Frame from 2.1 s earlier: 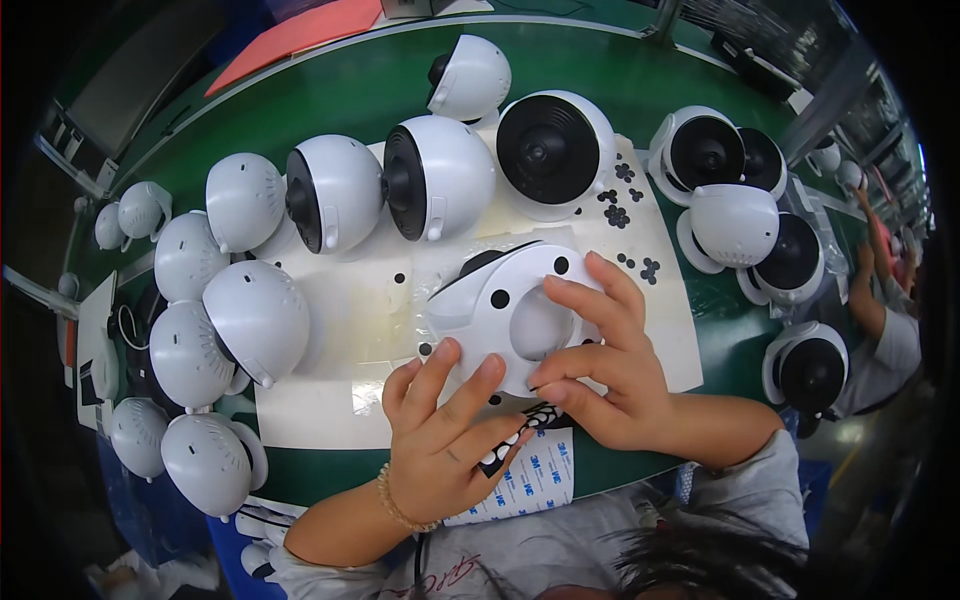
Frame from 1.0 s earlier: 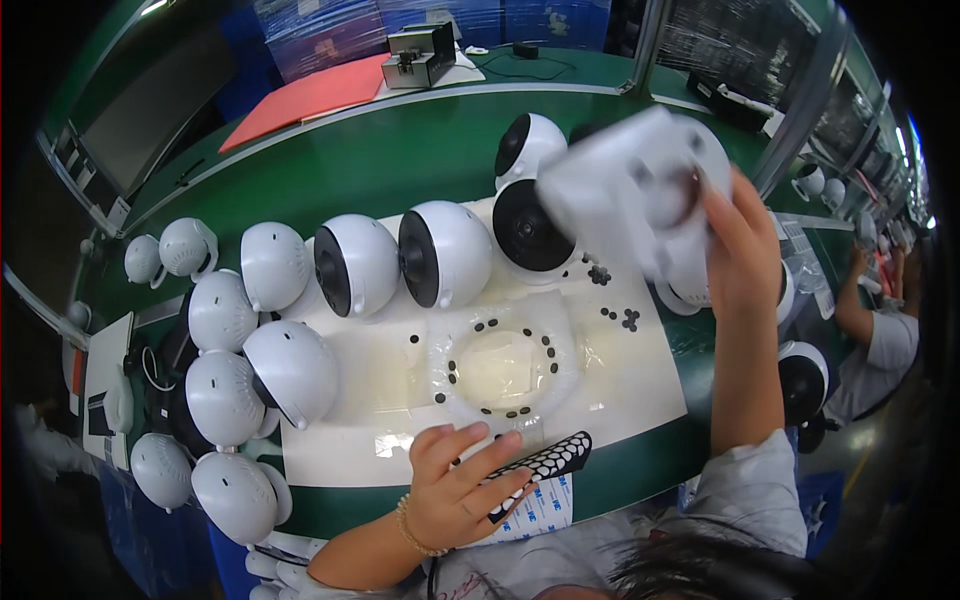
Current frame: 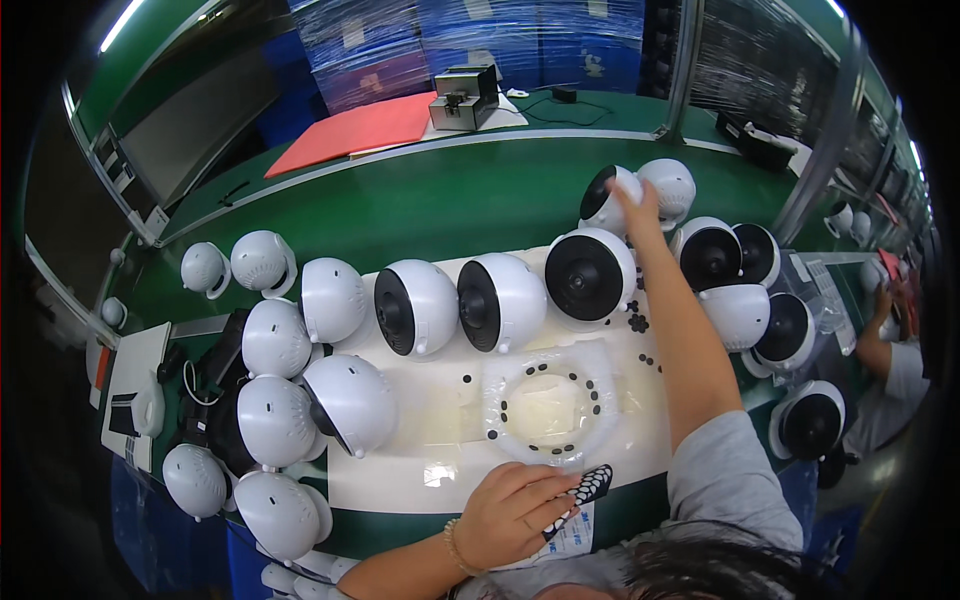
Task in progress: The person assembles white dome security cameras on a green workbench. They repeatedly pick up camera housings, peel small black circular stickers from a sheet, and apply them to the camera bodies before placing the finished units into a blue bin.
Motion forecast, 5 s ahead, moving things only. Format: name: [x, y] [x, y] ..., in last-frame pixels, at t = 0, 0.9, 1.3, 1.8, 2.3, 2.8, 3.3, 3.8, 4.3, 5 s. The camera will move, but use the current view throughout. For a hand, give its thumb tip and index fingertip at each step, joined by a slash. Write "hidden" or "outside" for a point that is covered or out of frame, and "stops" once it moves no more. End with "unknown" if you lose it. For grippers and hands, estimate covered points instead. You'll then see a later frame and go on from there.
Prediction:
white dome camera: [612, 201] [540, 434] [564, 422] stops
left hand: [566, 510]/[570, 499] [569, 520]/[578, 501] [576, 522]/[576, 499] [546, 511]/[549, 493] [534, 509]/[532, 494] [537, 508]/[532, 495] [545, 513]/[541, 501] [545, 508]/[540, 500] [560, 518]/[558, 507] [542, 502]/[539, 491]
right hand: [618, 190]/[639, 182] [607, 388]/[594, 360] [580, 404]/[579, 405] [603, 520]/[597, 483] [606, 500]/[602, 488] [590, 509]/[584, 476] [599, 505]/[595, 445] [613, 511]/[605, 503] [585, 516]/[576, 492] [616, 446]/[644, 400]

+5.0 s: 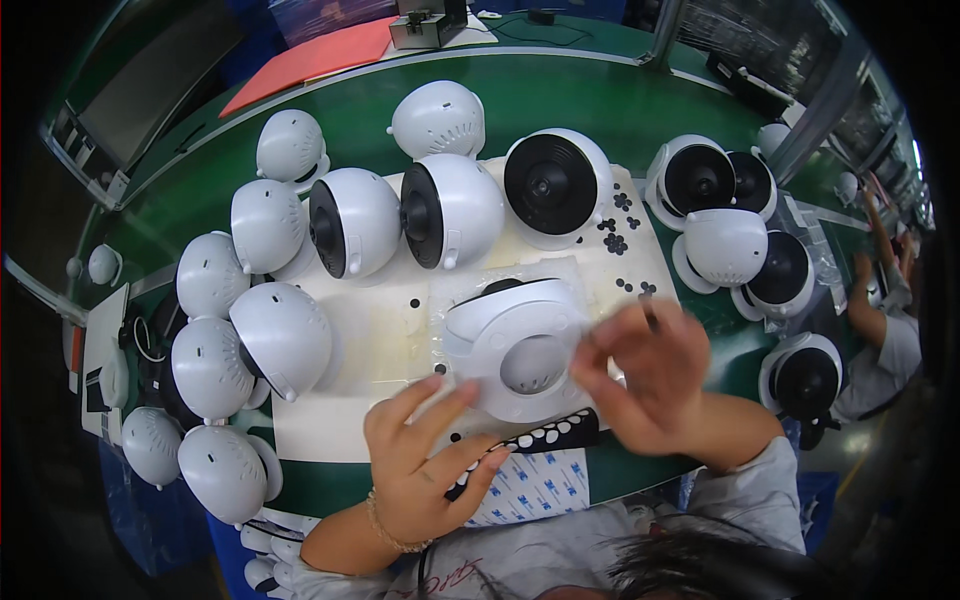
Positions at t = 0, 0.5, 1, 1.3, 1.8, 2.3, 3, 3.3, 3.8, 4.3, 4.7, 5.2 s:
white dome camera: [438, 122] [438, 122] [438, 122] [438, 122] [438, 122] [438, 122] [438, 122] [438, 122] [438, 122] [679, 104] [685, 105] outside
white dome camera: [291, 147] [291, 147] [291, 147] [291, 147] [291, 147] [291, 147] [291, 147] [291, 147] [291, 147] [536, 107] [565, 90] [122, 244]
left hand: [496, 455]/[492, 442] [510, 457]/[509, 442] [512, 456]/[509, 443] [514, 453]/[509, 442] [511, 451]/[514, 436] [517, 445]/[510, 435] [513, 442]/[509, 428] [508, 440]/[512, 427] [517, 463]/[513, 363] [532, 113]/[531, 58] [566, 103]/[548, 44] unknown
right hand: [583, 390]/[619, 331] [588, 317]/[638, 213] [589, 314]/[644, 212] [587, 317]/[629, 228] [540, 330]/[552, 213] [551, 373]/[532, 344] [546, 406]/[539, 396] [573, 394]/[565, 364] [649, 109]/[669, 74] [645, 146]/[652, 94] [655, 149]/[654, 93] [628, 47]/outside

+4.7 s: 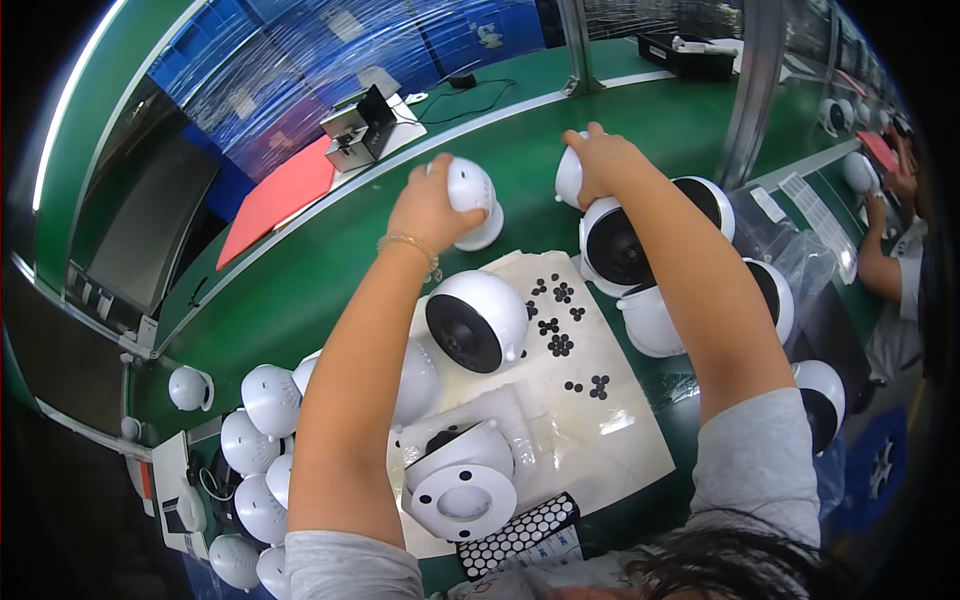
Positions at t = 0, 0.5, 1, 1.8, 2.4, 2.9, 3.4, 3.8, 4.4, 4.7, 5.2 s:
white dome camera: [462, 480] [462, 480] [462, 480] [462, 480] [462, 480] [457, 487] [461, 484] [468, 478] [506, 424] [501, 134] [533, 168]
white dome camera: [581, 172] [443, 122] [357, 548] [367, 538] stops
white dome camera: [470, 201] [183, 504] [354, 597] [340, 588] stops
sheet of black circular stickers: [522, 541] [522, 541] [522, 541] [527, 541] [534, 563] [530, 558] [530, 557] [531, 555] [527, 565] [527, 558] [536, 554]
left hand: [474, 215]/[438, 157] [241, 588]/[110, 502] outside/[320, 588] [507, 584]/[491, 560] [504, 562]/[491, 551] [496, 543]/[449, 524] [497, 538]/[440, 514] [500, 537]/[441, 512] [497, 553]/[455, 532] [494, 546]/[484, 531] [501, 548]/[498, 528]
right hand: [588, 210]/[569, 144] [481, 159]/[456, 58] [409, 572]/[323, 524] [563, 545]/[550, 513] [540, 551]/[528, 531] [530, 513]/[524, 505] [524, 508]/[519, 500] [538, 497]/[521, 497] [545, 464]/[527, 434] [491, 197]/[492, 186] [516, 236]/[521, 233]

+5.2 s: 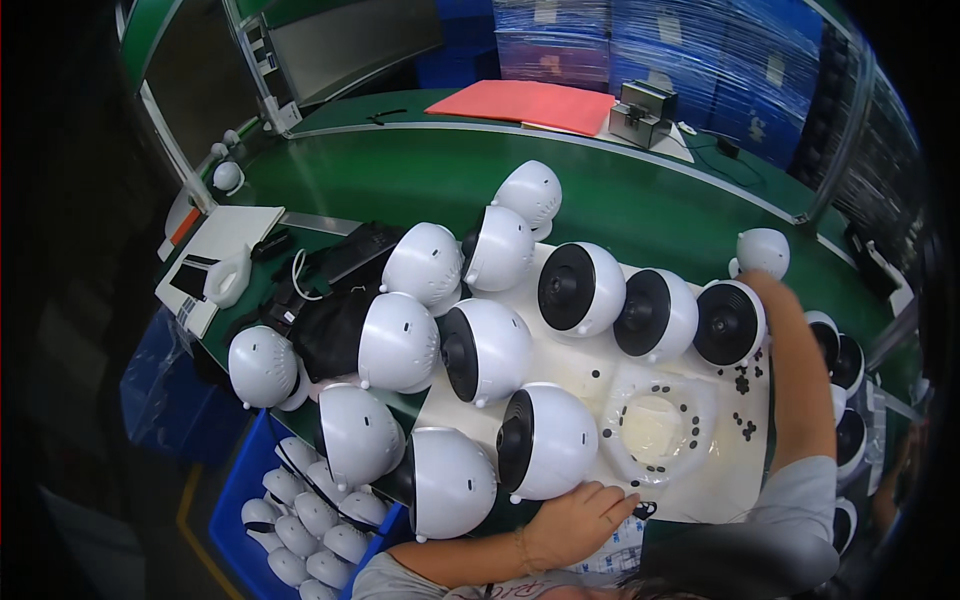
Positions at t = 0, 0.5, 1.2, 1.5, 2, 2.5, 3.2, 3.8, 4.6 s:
white dome camera: [761, 255] [791, 273] stops
white dome camera: [530, 195] [543, 209] [657, 431] [672, 431] stops
sheet of black circular stickers: [621, 540] [624, 539] [631, 543] [635, 541] [672, 537] [672, 534] [665, 531] [668, 530] [674, 533]
left hand: [614, 517]/[633, 495] [606, 527]/[634, 499] [619, 527]/[631, 514] [627, 521]/[635, 505] [655, 514]/[659, 500] [656, 513]/[647, 504] [646, 511]/[645, 502] stops
right hand: [734, 290]/[734, 291] [570, 223]/[526, 189] [676, 475]/[696, 380] [677, 473]/[704, 390] [678, 521]/[688, 498] [687, 526]/[706, 499] [686, 533]/[693, 541] [681, 515]/[703, 488] [689, 531]/[699, 523]

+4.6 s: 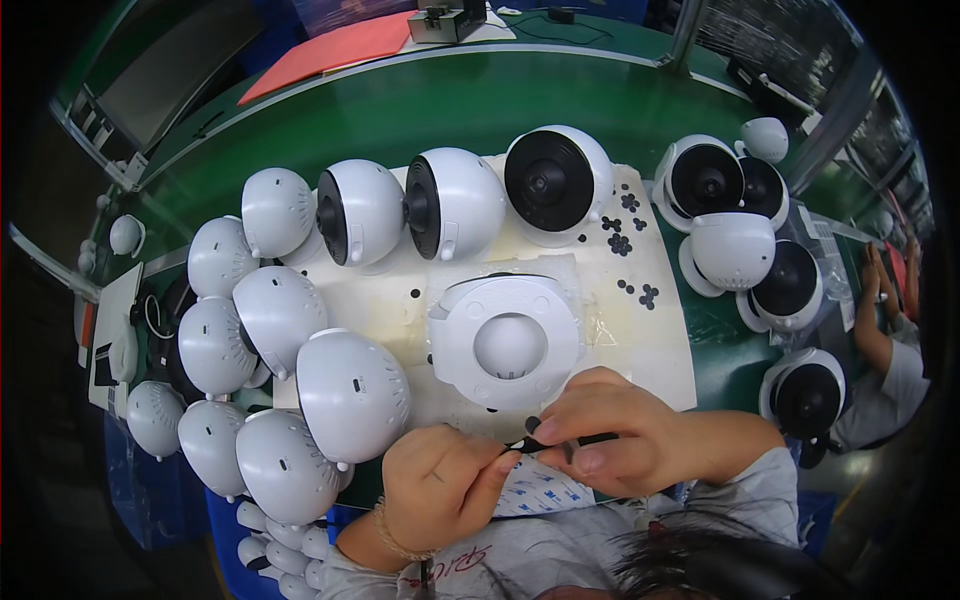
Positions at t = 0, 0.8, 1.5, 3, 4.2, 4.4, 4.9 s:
left hand: [508, 454]/[496, 449] [507, 447]/[497, 436] [506, 450]/[496, 436] [506, 452]/[502, 434] [520, 452]/[506, 430] stops
right hand: [564, 469]/[544, 472] [580, 311]/[611, 205] [591, 314]/[581, 271] [520, 321]/[498, 238] [534, 395]/[532, 387] [536, 396]/[532, 388] unknown

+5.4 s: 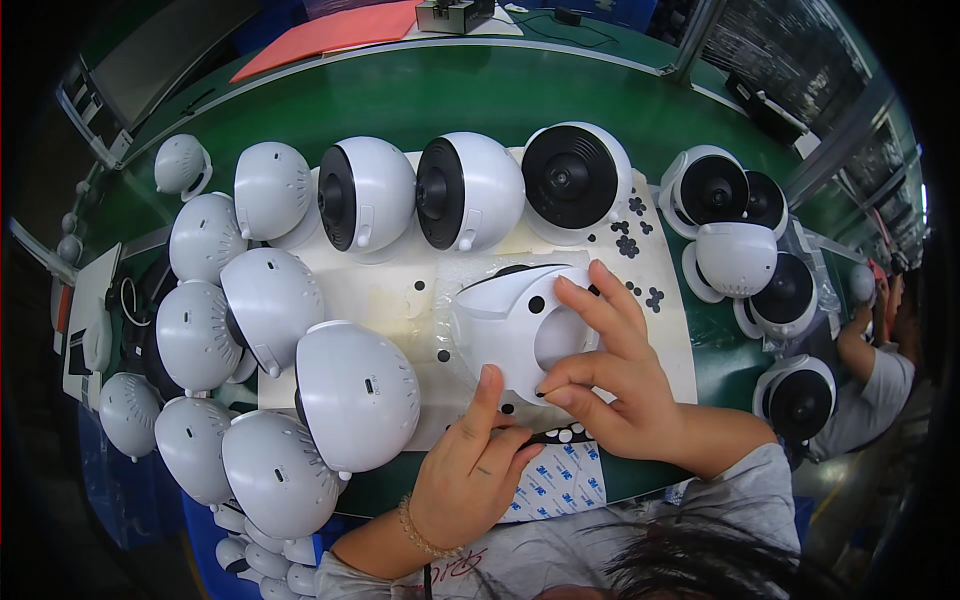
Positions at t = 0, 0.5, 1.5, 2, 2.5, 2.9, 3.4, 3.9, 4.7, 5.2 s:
white dome camera: [522, 330] [533, 328] [510, 339] [506, 337] [682, 168] [627, 103] stops
sheet of black circular stickers: [558, 474] [555, 481] [556, 472] [552, 468] [556, 478] [554, 476] [529, 522] [462, 494] [701, 500] [762, 530]
left hand: [531, 452]/[520, 431] [534, 455]/[520, 441] [529, 451]/[522, 432] [523, 446]/[515, 426] [523, 463]/[521, 444] [522, 465]/[525, 441] [501, 514]/[513, 520] [329, 552]/[305, 501] [570, 517]/[582, 492] [691, 537]/[707, 521]
right hand: [555, 398]/[552, 388] [566, 457]/[547, 440] [599, 387]/[593, 375] [607, 383]/[611, 333] [762, 220]/[747, 176] [604, 122]/[609, 124] [641, 302]/[630, 287] [545, 556]/[512, 498] [713, 527]/[719, 515] [808, 414]/[818, 391]

